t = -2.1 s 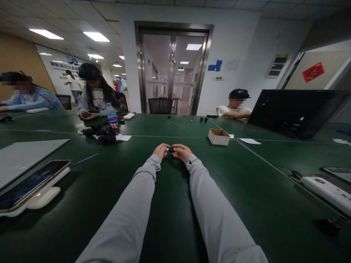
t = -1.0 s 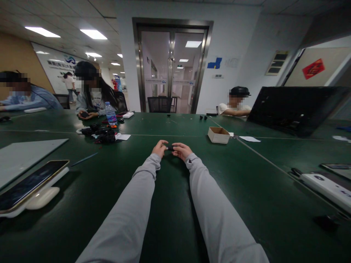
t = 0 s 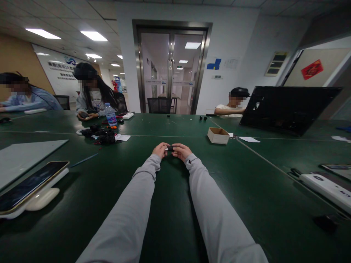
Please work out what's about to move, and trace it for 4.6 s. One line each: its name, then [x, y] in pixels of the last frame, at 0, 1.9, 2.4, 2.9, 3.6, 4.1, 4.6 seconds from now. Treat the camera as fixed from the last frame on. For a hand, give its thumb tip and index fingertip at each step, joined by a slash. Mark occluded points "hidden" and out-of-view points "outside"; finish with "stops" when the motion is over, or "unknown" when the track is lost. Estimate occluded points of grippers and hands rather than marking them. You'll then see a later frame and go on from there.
black binder clip: [170, 148] hidden hidden hidden [2, 233] stops
black binder clip: [326, 224] hidden [207, 165] [171, 152] [170, 150] stops

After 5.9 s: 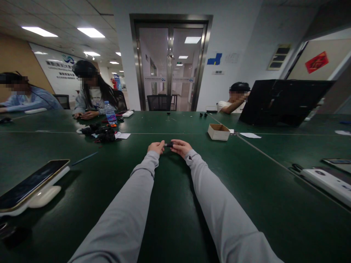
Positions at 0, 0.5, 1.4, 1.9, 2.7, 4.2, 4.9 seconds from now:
left hand: [164, 141]/[163, 150] [164, 141]/[163, 150] [167, 142]/[164, 146] [164, 143]/[165, 144] [167, 142]/[166, 146] [168, 144]/[166, 139] [166, 143]/[167, 141]

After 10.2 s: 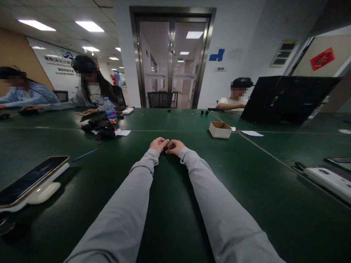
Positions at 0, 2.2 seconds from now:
black binder clip: [7, 226] [132, 158]
black binder clip: [167, 146] [308, 201]
left hand: [169, 140]/[165, 143] [133, 157]/[134, 155]
right hand: [166, 153]/[169, 147] [311, 163]/[328, 141]

